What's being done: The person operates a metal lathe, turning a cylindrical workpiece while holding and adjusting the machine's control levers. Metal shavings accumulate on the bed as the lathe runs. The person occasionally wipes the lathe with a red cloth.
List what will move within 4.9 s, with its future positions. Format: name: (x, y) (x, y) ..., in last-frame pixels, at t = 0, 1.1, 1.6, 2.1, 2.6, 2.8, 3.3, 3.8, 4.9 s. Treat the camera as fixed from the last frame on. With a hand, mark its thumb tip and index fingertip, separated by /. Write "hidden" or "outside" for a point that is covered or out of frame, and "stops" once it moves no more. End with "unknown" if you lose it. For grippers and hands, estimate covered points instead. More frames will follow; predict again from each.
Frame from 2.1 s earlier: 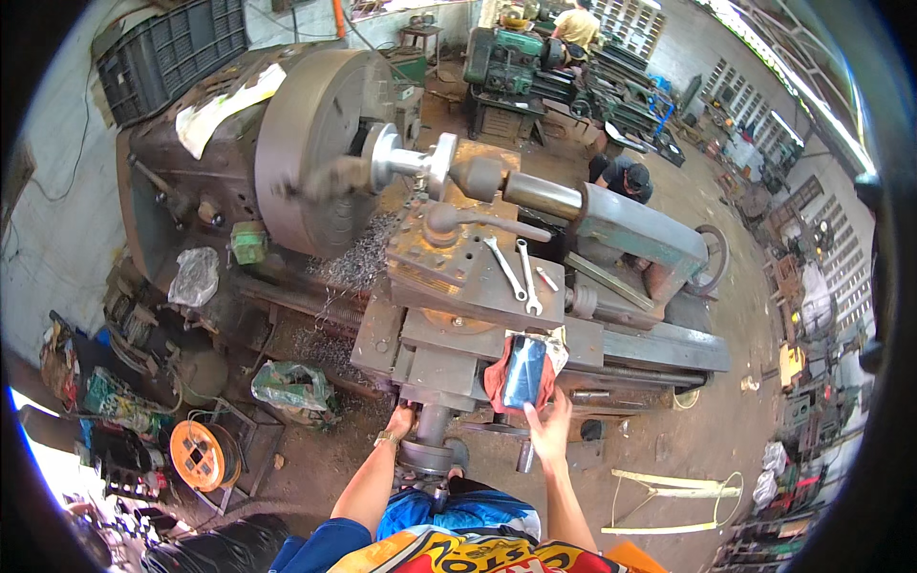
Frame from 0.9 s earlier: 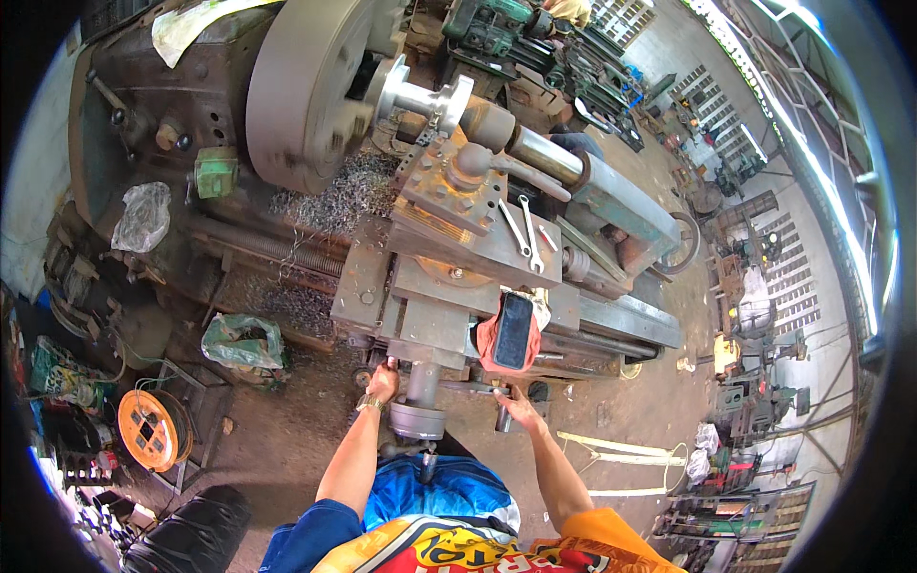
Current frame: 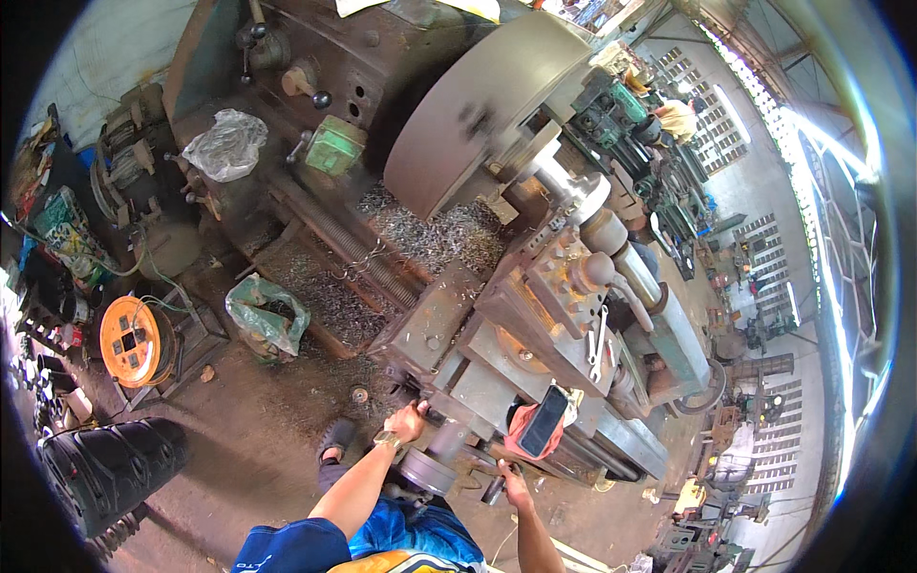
black smartphone: (543, 421) (543, 421) (542, 420) (535, 418) (540, 523) hidden hidden hidden hidden
left hand: (425, 402)/(415, 405) (424, 403)/(414, 405) (422, 402)/(414, 405) (407, 404)/(398, 406) (395, 408)/(385, 408) (387, 412)/(382, 406) (407, 404)/(400, 408) (415, 405)/(404, 416) (415, 404)/(407, 410)
right hand: (500, 462)/(498, 464) (562, 466)/(566, 461) (547, 423)/(556, 420) (526, 417)/(545, 409) (542, 534)/(537, 504) unknown

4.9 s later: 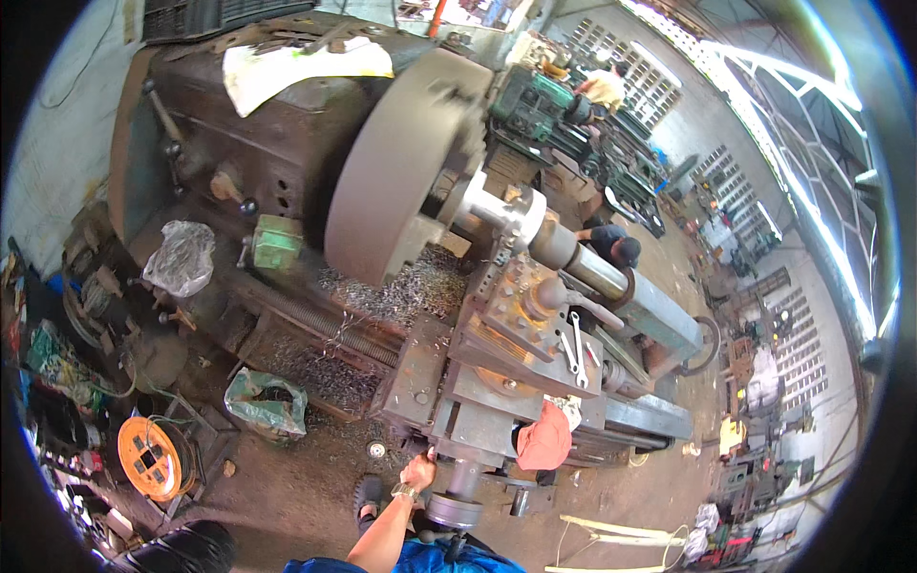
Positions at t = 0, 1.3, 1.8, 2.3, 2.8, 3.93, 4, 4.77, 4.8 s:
left hand: (432, 451)/(427, 458) (423, 449)/(415, 456) (421, 452)/(419, 457) (419, 452)/(416, 457) (418, 460)/(417, 456) (422, 451)/(418, 458) (421, 452)/(419, 458) (429, 466)/(416, 466) (432, 473)/(418, 472)

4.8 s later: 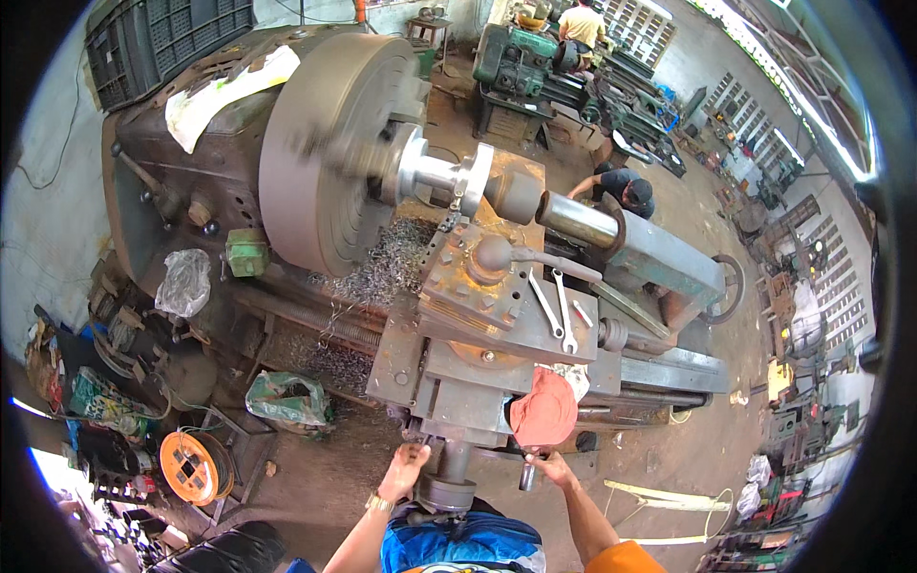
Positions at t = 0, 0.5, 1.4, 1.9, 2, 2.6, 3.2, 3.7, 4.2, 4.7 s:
carriage handwheel with steel handle: (504, 453) (504, 456) (525, 455) (539, 456) (539, 457) (512, 457) (497, 459) (498, 463) (497, 471) (501, 473)
cross-slide dial with crank: (446, 491) (449, 494) (459, 486) (463, 485) (462, 486) (453, 495) (444, 493) stops
left hand: (431, 453)/(422, 453) (470, 495)/(428, 462) (480, 492)/(440, 468) (482, 493)/(445, 472) (482, 493)/(445, 472) (473, 494)/(433, 467) (465, 493)/(413, 463) stops
right hand: (528, 457)/(531, 457) (524, 459)/(530, 458) (543, 452)/(542, 454) (548, 453)/(548, 456) (549, 455)/(549, 458) (526, 458)/(536, 459) (541, 452)/(519, 460) (536, 464)/(525, 475) (459, 467)/(458, 469) (453, 471)/(452, 475)

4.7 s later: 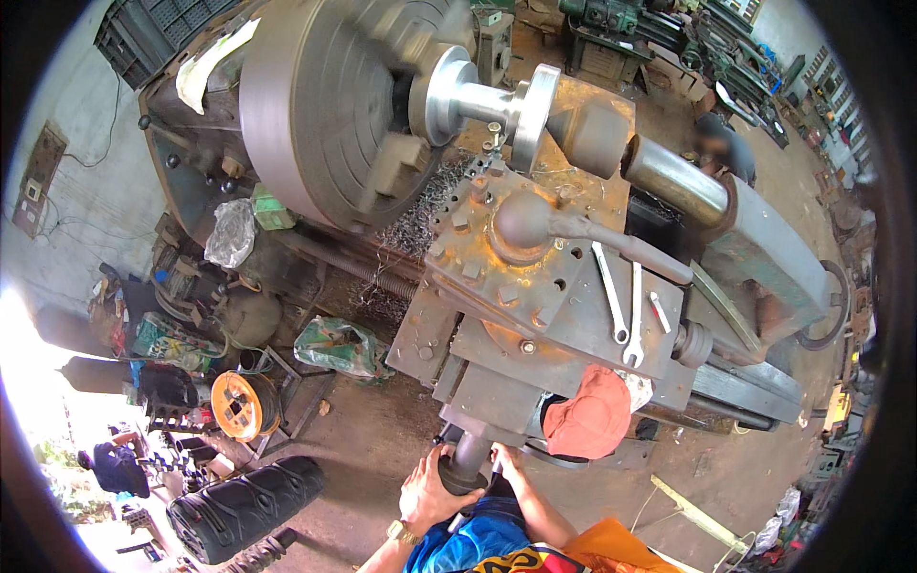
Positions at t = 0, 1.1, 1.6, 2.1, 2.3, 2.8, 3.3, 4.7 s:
carriage handwheel with steel handle: (543, 456) (552, 442) (549, 452) (548, 443) (549, 444) (551, 448) (549, 444) (547, 437)
left hand: (481, 492)/(438, 447) (480, 488)/(435, 446) (481, 488)/(438, 444) (466, 495)/(436, 433) (477, 494)/(432, 439) (478, 492)/(436, 444) (478, 493)/(436, 445) (453, 421)/(448, 418)
right hand: (493, 443)/(492, 447) (569, 444)/(561, 444) (542, 456)/(547, 432) (541, 450)/(551, 431) (543, 448)/(551, 440) (560, 459)/(563, 440) (564, 459)/(566, 438) (580, 441)/(575, 442)

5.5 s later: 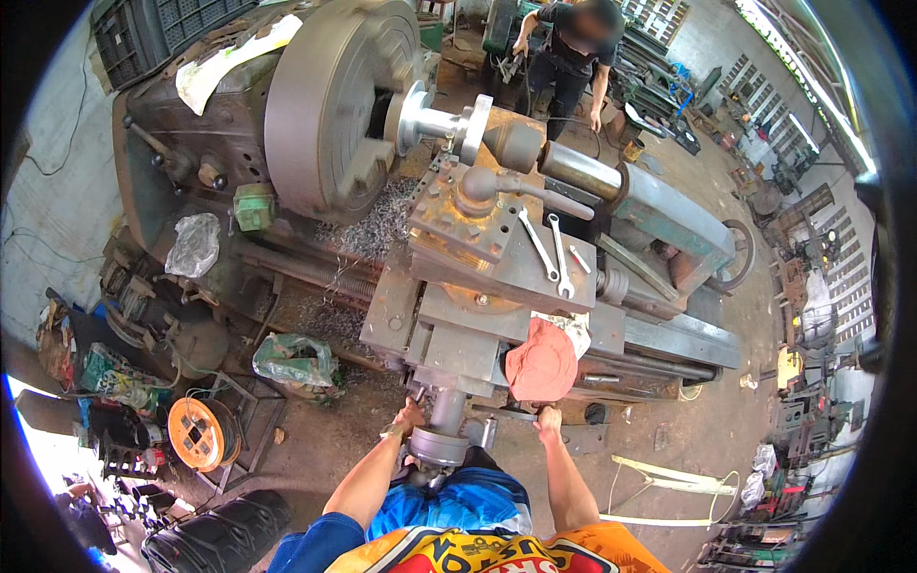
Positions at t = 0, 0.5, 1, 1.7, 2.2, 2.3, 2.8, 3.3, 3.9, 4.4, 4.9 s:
carriage handwheel with steel handle: (510, 415) (508, 416) (508, 416) (505, 416) (506, 416) (507, 415) (512, 418) (535, 413) (538, 414) (549, 416) (551, 418)
left hand: (424, 413)/(411, 403) (425, 416)/(409, 405) (425, 416)/(409, 404) (425, 417)/(406, 406) (426, 416)/(408, 405) (426, 416)/(409, 406) (432, 418)/(413, 405) (439, 409)/(432, 408) stops
right hand: (539, 411)/(534, 411) (541, 410)/(533, 409) (544, 410)/(543, 412) (520, 402)/(534, 392) (523, 401)/(533, 390) (523, 400)/(534, 391) (528, 401)/(536, 392) (548, 412)/(547, 406) (541, 424)/(548, 408) (558, 408)/(556, 406) (558, 408)/(560, 406)

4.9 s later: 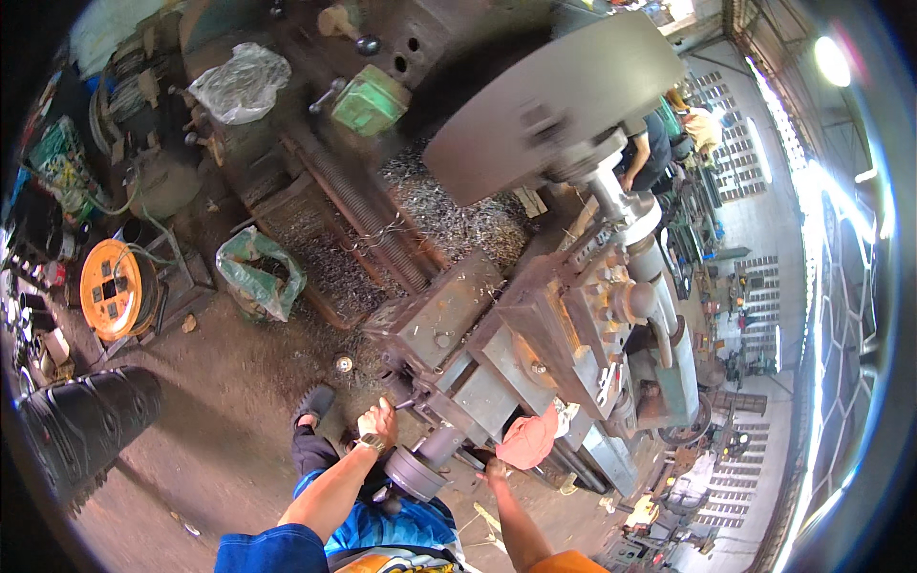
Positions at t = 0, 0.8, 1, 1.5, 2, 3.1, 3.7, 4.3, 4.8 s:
carriage handwheel with steel handle: (474, 461) (443, 450) (441, 446) stops
left hand: (387, 417)/(380, 409) (371, 417)/(357, 394) (369, 411)/(356, 391) (364, 405)/(352, 386) (369, 405)/(355, 389) (366, 404)/(353, 385) (367, 406)/(352, 386) (358, 406)/(354, 397) (363, 405)/(357, 397)
right hand: (486, 458)/(486, 455) (465, 450)/(466, 446) (463, 449)/(462, 445) (457, 453)/(460, 453) (468, 452)/(468, 451) (458, 445)/(461, 449) (473, 445)/(462, 450) (467, 447)/(463, 449) (466, 446)/(462, 447)

